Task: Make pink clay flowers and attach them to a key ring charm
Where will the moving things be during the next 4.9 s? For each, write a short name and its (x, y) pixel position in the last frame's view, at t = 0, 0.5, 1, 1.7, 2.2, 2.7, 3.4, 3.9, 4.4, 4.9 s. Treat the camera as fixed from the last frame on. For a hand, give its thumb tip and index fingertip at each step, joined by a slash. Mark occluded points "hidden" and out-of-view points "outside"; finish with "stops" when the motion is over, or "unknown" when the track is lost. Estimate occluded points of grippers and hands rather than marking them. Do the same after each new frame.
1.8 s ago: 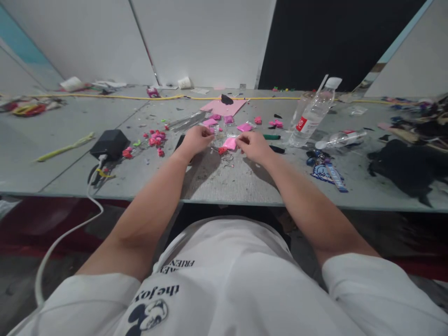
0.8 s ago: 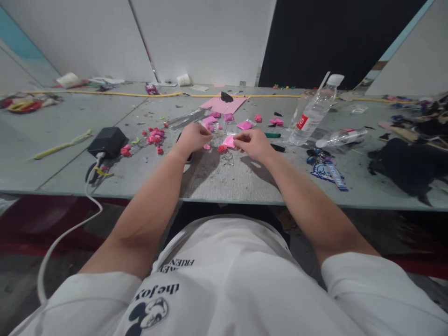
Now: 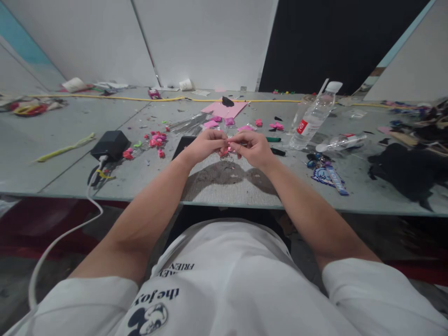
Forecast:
tiny pink clay flower bud: hidden hidden hidden (236, 155) (250, 154) (254, 165) (254, 167) (250, 164) (252, 169) (250, 163)
left hand: (231, 146)/(226, 149) (233, 151)/(227, 154) (233, 161)/(233, 160) (237, 159)/(237, 160) (253, 157)/(255, 153) (255, 169)/(259, 163) (254, 173)/(257, 165) (250, 173)/(253, 164) (251, 178)/(256, 169) (249, 172)/(249, 167)
right hand: (228, 145)/(228, 144) (226, 149)/(232, 147) (245, 131)/(248, 139) (254, 131)/(250, 135) (256, 165)/(248, 153) (255, 171)/(246, 159) (252, 172)/(243, 162) (250, 171)/(243, 160) (253, 179)/(243, 163) (248, 169)/(243, 159)

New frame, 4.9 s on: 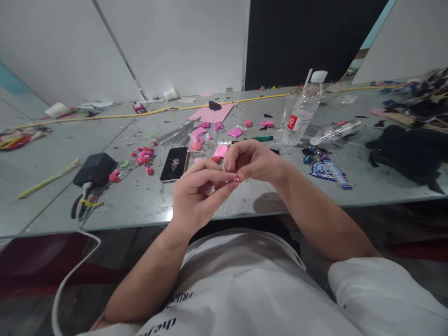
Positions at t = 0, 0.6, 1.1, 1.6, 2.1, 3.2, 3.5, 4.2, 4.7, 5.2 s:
small pink clay lump: (197, 160) (197, 160) (197, 160) (197, 160) (197, 160) (197, 160) (199, 153) (210, 157) (209, 160) (200, 164)
tiny pink clay flower bud: (237, 179) (234, 177) (228, 173) (223, 167) (219, 188) stops
left hand: (240, 185)/(238, 180) (239, 184)/(237, 175) (236, 182)/(227, 174) (229, 174)/(223, 170) (215, 186)/(220, 189) (195, 166)/(195, 162) (204, 157)/(200, 154) (222, 158)/(219, 153) (216, 158)/(214, 159) (206, 167)/(207, 166)
right hand: (237, 182)/(231, 170) (235, 180)/(230, 168) (229, 177)/(233, 165) (229, 160)/(234, 159) (221, 147)/(232, 155) (217, 146)/(229, 157) (218, 148)/(228, 156) (216, 156)/(220, 158) (231, 135)/(237, 146) (224, 151)/(226, 155)

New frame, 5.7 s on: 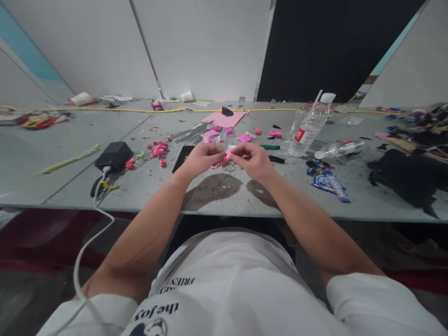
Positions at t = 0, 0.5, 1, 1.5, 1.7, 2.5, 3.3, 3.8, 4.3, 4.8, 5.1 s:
tiny pink clay flower bud: (225, 187) (225, 187) (225, 187) (225, 187) (225, 187) (226, 177) (233, 185) (233, 182) (238, 187) (239, 193) (237, 192)
left hand: (227, 155)/(223, 161) (228, 160)/(225, 164) (227, 167)/(224, 168) (228, 168)/(223, 171) (226, 183)/(226, 183) (228, 181)/(225, 179) (234, 191)/(232, 185) (232, 190)/(232, 183) (235, 201)/(242, 185) (240, 210)/(251, 189) (236, 202)/(247, 188)
right hand: (228, 156)/(231, 156) (227, 159)/(224, 159) (223, 165)/(228, 163) (233, 159)/(237, 160) (236, 154)/(240, 158) (241, 173)/(237, 184) (235, 190)/(235, 195) (232, 187)/(231, 191) (235, 193)/(236, 199) (233, 199)/(237, 201) (229, 201)/(235, 200)

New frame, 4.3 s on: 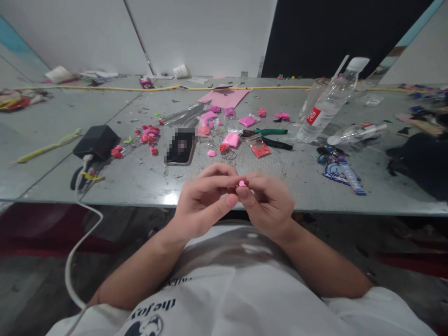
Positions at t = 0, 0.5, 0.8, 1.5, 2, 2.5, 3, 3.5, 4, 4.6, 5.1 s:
tiny pink clay flower bud: (242, 184) (243, 192) (240, 190) (239, 187) (241, 191) (240, 196) (240, 198) (239, 198) (237, 202) (227, 188) (224, 190)
left hand: (237, 201)/(246, 183) (243, 213)/(258, 188) (239, 203)/(254, 187) (236, 194)/(241, 192) (240, 194)/(243, 196) (237, 200)/(243, 195) (238, 204)/(244, 201) (235, 202)/(242, 199) (234, 206)/(240, 206) (225, 187)/(230, 191) (208, 162)/(213, 156)
right hand: (237, 191)/(238, 198) (234, 199)/(240, 201) (230, 200)/(237, 199) (238, 196)/(242, 191) (239, 200)/(240, 191) (241, 205)/(241, 199) (239, 205)/(240, 201) (239, 205)/(241, 203) (236, 212)/(240, 208) (243, 176)/(241, 179) (234, 164)/(235, 170)

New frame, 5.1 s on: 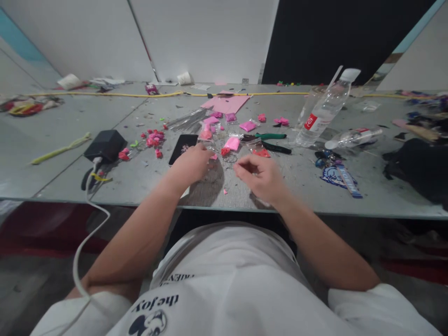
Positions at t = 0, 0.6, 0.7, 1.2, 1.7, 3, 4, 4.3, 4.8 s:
small pink clay lump: (214, 157) (221, 148) (221, 146) (222, 152) (219, 150) hidden hidden (215, 164) (215, 164)
left hand: (210, 165)/(215, 159) (225, 150)/(223, 146) (226, 150)/(224, 146) (227, 157)/(227, 150) (225, 152)/(222, 151) (225, 157)/(219, 163) (226, 167)/(222, 170) (222, 187)/(230, 187) (226, 191)/(230, 193)
right hand: (235, 167)/(235, 173) (225, 147)/(226, 151) (223, 148)/(224, 152) (225, 153)/(231, 157) unknown

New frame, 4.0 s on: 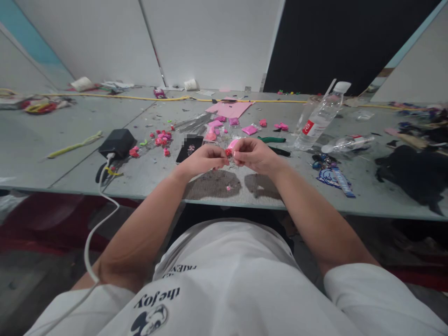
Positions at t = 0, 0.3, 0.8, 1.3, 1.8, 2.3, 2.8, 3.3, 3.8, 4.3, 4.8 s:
tiny pink clay flower bud: (229, 188) (229, 188) (229, 188) (229, 184) (225, 169) (228, 182) stops
left hand: (230, 164)/(226, 167) (226, 183)/(233, 183) (229, 186)/(233, 189) (228, 185)/(231, 187) (230, 172)/(222, 169) (228, 185)/(228, 184) (223, 161)/(225, 160) (229, 154)/(224, 157) (229, 157)/(228, 161) (229, 157)/(225, 164) (229, 157)/(226, 159)
right hand: (233, 157)/(236, 154) (242, 145)/(244, 146) (245, 148)/(244, 149) (251, 163)/(248, 153) (239, 171)/(240, 161) (233, 143)/(237, 148) (230, 156)/(228, 158) (226, 155)/(224, 155) (223, 154)/(225, 154) (224, 153)/(226, 155) (234, 146)/(238, 154)

